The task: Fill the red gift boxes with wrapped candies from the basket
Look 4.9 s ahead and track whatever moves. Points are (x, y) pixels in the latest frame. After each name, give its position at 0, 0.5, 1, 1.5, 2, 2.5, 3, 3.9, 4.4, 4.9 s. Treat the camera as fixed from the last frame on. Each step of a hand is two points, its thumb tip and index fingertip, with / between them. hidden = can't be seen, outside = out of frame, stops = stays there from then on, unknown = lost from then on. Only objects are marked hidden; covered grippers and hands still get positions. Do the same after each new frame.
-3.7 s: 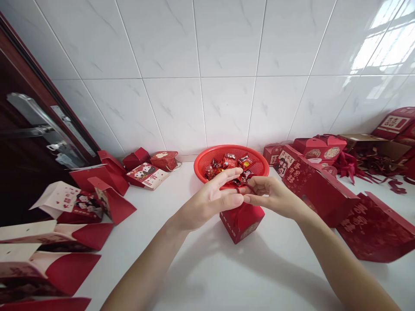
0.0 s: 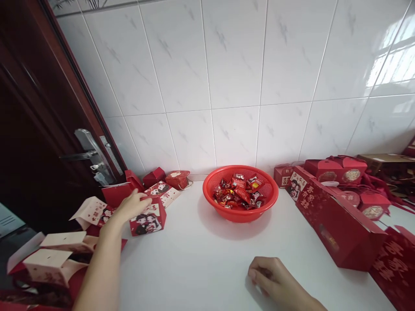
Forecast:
red gift box with cartoon wedding couple: (148, 219) (215, 241) (223, 251) (230, 250) (234, 252) stops
bunch of red and yellow wrapped candies: hidden hidden hidden hidden hidden hidden (252, 177) (254, 179) (261, 173) (261, 174)
left hand: (149, 201)/(149, 204) (218, 210)/(220, 216) (223, 222)/(209, 233) (229, 218)/(214, 228) (229, 195)/(223, 207) (229, 210)/(235, 199) (229, 209)/(231, 204) (239, 186)/(247, 180) (242, 198)/(248, 199) (238, 189)/(245, 190)
right hand: (248, 274)/(254, 285) (240, 229)/(238, 227) (234, 220)/(249, 235) (237, 215)/(256, 226) (245, 180)/(247, 184) (242, 190)/(249, 194) (249, 183)/(252, 176) (244, 180)/(248, 180) (253, 173)/(258, 171) (254, 173)/(258, 172)

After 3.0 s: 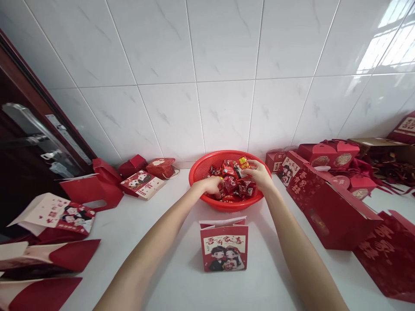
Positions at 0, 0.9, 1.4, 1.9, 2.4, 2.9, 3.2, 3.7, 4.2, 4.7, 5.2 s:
bunch of red and yellow wrapped candies: (243, 165) (245, 167) (254, 160) (253, 161) (253, 162) (252, 162) (252, 162) (251, 162) stops
left hand: (218, 199)/(221, 193) (229, 174)/(238, 168) (233, 188)/(238, 188) (228, 178)/(236, 178) (222, 206)/(224, 200) (220, 204)/(229, 205) (222, 206)/(227, 206) (227, 195)/(233, 186) (228, 184)/(232, 179) (224, 182)/(228, 181) (228, 183)/(226, 179)
right hand: (240, 172)/(244, 164) (235, 168)/(239, 168) (245, 160)/(250, 158) (246, 161)/(250, 159) (245, 161)/(249, 160) (245, 163)/(248, 160) (244, 162)/(248, 160) (244, 162)/(247, 160) (243, 162)/(246, 161) stops

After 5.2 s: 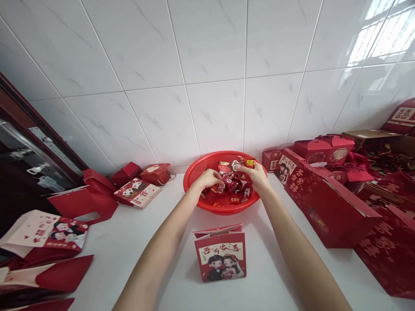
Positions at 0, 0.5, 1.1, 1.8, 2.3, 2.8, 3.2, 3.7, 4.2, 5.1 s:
red gift box with cartoon wedding couple: (221, 256) (221, 256) (221, 256) (221, 256) (221, 256) (226, 251) (230, 237) (241, 250) stops
bunch of red and yellow wrapped candies: (244, 164) (240, 167) (240, 167) (242, 166) (243, 164) (243, 186) (251, 200) (250, 203) (239, 225) (231, 216)
left hand: (225, 186)/(222, 182) (231, 163)/(226, 163) (232, 166)/(229, 166) (230, 180)/(227, 182) (230, 181)/(231, 179) (211, 232)/(220, 226) (223, 211)/(225, 212) (233, 253)/(237, 218) (234, 260)/(244, 229) (234, 259)/(240, 229)
right hand: (236, 166)/(238, 163) (229, 172)/(230, 168) (229, 173)/(230, 167) (231, 172)/(234, 163) (233, 169)/(233, 163) (235, 218)/(225, 188) (245, 220)/(231, 196) (250, 220)/(237, 206) (240, 241)/(239, 230) (234, 222)/(228, 219)

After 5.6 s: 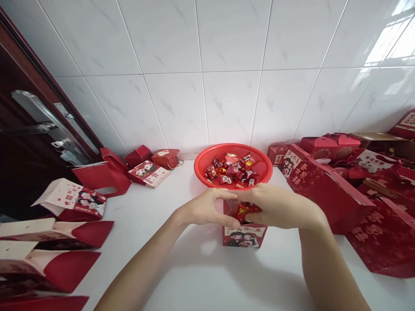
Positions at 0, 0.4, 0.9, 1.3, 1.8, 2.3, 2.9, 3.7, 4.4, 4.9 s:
red gift box with cartoon wedding couple: (244, 228) (245, 227) (240, 220) (241, 215) (309, 156) (282, 164) stops
plain red gift box with oval window: (49, 304) (49, 304) (49, 304) (49, 304) (49, 304) (49, 304) (49, 304) (49, 304) (49, 304) (127, 261)
left hand: (243, 230)/(252, 206) (242, 223)/(249, 202) (234, 203)/(248, 192) (232, 194)/(235, 195) (227, 186)/(231, 185) (226, 188)/(229, 189) (227, 189)/(230, 190) (228, 192)/(231, 193) (123, 221)/(129, 205) unknown
right hand: (251, 216)/(244, 218) (251, 201)/(249, 200) (252, 198)/(251, 190) (249, 190)/(256, 197) (329, 142)/(328, 148) (290, 158)/(288, 157) (282, 160)/(290, 150) (232, 166)/(231, 170) (229, 175)/(230, 179) (230, 175)/(229, 179)

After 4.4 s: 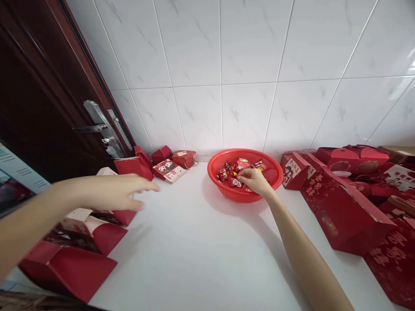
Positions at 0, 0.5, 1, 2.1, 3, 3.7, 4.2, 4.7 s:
plain red gift box with oval window: (68, 270) (141, 236) (183, 217) (219, 210) (234, 213) stops
right hand: (239, 177)/(239, 181) (239, 178)/(239, 181) (238, 177)/(238, 181) (227, 189)/(237, 197) (254, 159)/(254, 162) (251, 165)/(252, 166) stops

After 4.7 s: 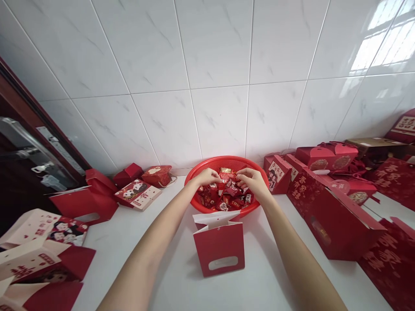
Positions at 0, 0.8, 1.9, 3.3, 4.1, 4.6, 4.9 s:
left hand: (223, 182)/(220, 183) (242, 168)/(242, 177) (228, 199)/(229, 185) unknown
right hand: (236, 176)/(236, 176) (242, 166)/(244, 167) (241, 171)/(244, 170) (241, 169)/(244, 170) (240, 167)/(244, 169) (243, 165)/(246, 167) (244, 164)/(246, 168)

